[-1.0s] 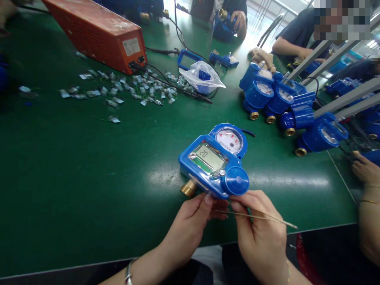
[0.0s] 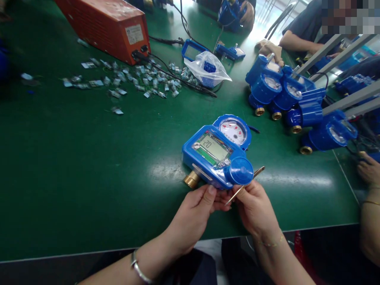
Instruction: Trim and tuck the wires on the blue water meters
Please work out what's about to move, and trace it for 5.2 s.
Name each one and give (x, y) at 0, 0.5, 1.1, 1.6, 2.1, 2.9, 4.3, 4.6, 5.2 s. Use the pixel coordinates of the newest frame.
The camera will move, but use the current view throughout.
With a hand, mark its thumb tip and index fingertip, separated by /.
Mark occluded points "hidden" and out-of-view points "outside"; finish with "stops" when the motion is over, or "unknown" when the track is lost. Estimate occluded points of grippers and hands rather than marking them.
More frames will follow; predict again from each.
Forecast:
blue water meter: (218, 153) (219, 153) (218, 153) (220, 154) (215, 169) (209, 169) (210, 169) (211, 170) (215, 170)
long metal tweezers: (245, 186) (261, 195) (274, 206) (280, 220) (284, 127) (286, 222) (283, 208) (280, 212) (293, 231)
left hand: (219, 186)/(230, 192) (218, 187)/(228, 193) (218, 192)/(226, 204) (191, 144)/(181, 168) (228, 202)/(237, 215) (237, 198)/(242, 209) (240, 202)/(243, 206) (238, 204)/(243, 216) (240, 208)/(241, 210)
right hand: (235, 183)/(234, 191) (243, 188)/(236, 188) (257, 202)/(248, 201) (269, 214)/(250, 209) (277, 123)/(263, 128) (260, 207)/(255, 203) (265, 202)/(257, 201) (258, 207)/(251, 205) (272, 225)/(255, 218)

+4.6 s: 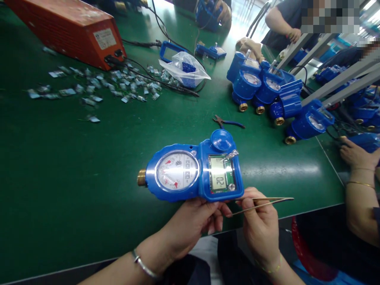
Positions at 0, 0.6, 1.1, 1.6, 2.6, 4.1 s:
blue water meter: (195, 171) (195, 171) (190, 174) (188, 171) (189, 175) (186, 175)
long metal tweezers: (262, 203) (264, 220) (264, 194) (247, 187) (249, 215) (229, 172)
left hand: (223, 201)/(229, 213) (223, 205)/(226, 207) (193, 208)/(200, 203) (195, 203)/(205, 200) (196, 202)/(204, 206) (201, 200)/(217, 208)
right hand: (243, 201)/(236, 200) (246, 217)/(231, 212) (242, 190)/(229, 191) (217, 189)/(207, 190) (212, 203)/(201, 204) (206, 186)/(198, 195)

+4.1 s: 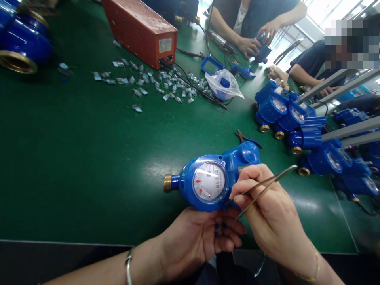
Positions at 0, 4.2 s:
blue water meter: (217, 179) (298, 124)
left hand: (225, 207)/(239, 218) (288, 122)/(275, 111)
right hand: (239, 194)/(232, 201) outside

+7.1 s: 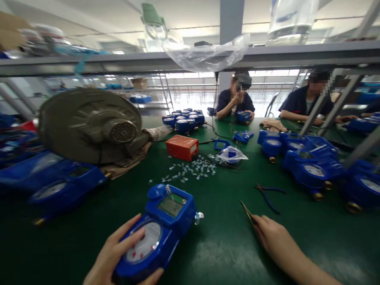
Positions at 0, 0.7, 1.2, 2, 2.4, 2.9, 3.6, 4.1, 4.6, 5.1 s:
blue water meter: (156, 231) (204, 215) (229, 207) stops
blue-handled cutting pliers: (267, 195) (261, 185) (286, 202) (276, 260) (269, 252) (270, 252) (269, 247) (273, 257) (274, 261) (271, 255)
small pale blue wired connector: (199, 216) (229, 227) (252, 236) (251, 237) (253, 237) (252, 238) (250, 237) stops
right hand: (255, 228)/(249, 221) (262, 190)/(268, 180) (291, 200)/(275, 200) (284, 264)/(274, 273) (272, 256)/(266, 265) (275, 256)/(273, 274) (273, 250)/(277, 270) (271, 273)/(273, 273) (274, 274)/(274, 272) (267, 270)/(271, 273)

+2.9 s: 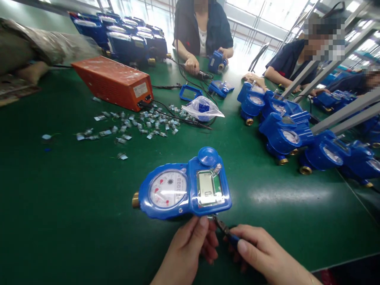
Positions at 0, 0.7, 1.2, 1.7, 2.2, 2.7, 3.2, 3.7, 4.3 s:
blue water meter: (184, 188) (185, 188) (186, 188) (186, 188) (187, 187) (188, 185) (186, 188) (189, 196) (188, 192)
blue-handled cutting pliers: (229, 234) (229, 229) (231, 238) (230, 237) (229, 237) (228, 252) (243, 192) (242, 203) (249, 228)
small pale blue wired connector: (210, 218) (207, 219) (207, 219) (206, 219) (205, 218) (202, 216) (206, 250) (121, 146) hidden
left hand: (209, 217)/(217, 234) (210, 217)/(207, 249) (210, 217)/(206, 249) (208, 218)/(204, 244) (210, 218)/(204, 242) (206, 218)/(201, 239) (210, 254)/(197, 284) (118, 158)/(115, 161) (191, 208)/(186, 186)
right hand: (236, 244)/(228, 255) (235, 238)/(234, 252) (228, 266)/(228, 254) (229, 252)/(229, 249) (224, 263)/(227, 256) (228, 274)/(230, 265) (225, 203)/(228, 184) (225, 214)/(227, 191) (233, 246)/(227, 212)

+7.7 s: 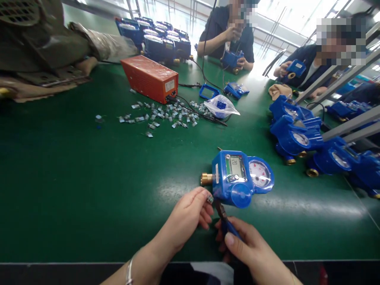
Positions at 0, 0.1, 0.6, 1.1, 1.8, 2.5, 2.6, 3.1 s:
blue-handled cutting pliers: (226, 224) (226, 222) (224, 225) (223, 222) (222, 220) (223, 229) (220, 234) (270, 199)
small pale blue wired connector: (210, 199) (211, 198) (209, 191) (208, 192) (209, 194) (208, 193) (208, 192) (198, 191)
left hand: (208, 191)/(214, 203) (209, 191)/(215, 199) (215, 196)/(215, 205) (215, 196)/(215, 206) (213, 200)/(215, 207) (213, 197)/(215, 206) (212, 196)/(215, 205) (201, 195)/(197, 204)
right hand: (225, 237)/(216, 232) (225, 235)/(216, 229) (227, 234)/(214, 236) (224, 232)/(213, 234) (221, 227)/(213, 231) (213, 239)/(215, 239) (211, 248)/(215, 247) (252, 200)/(265, 186)

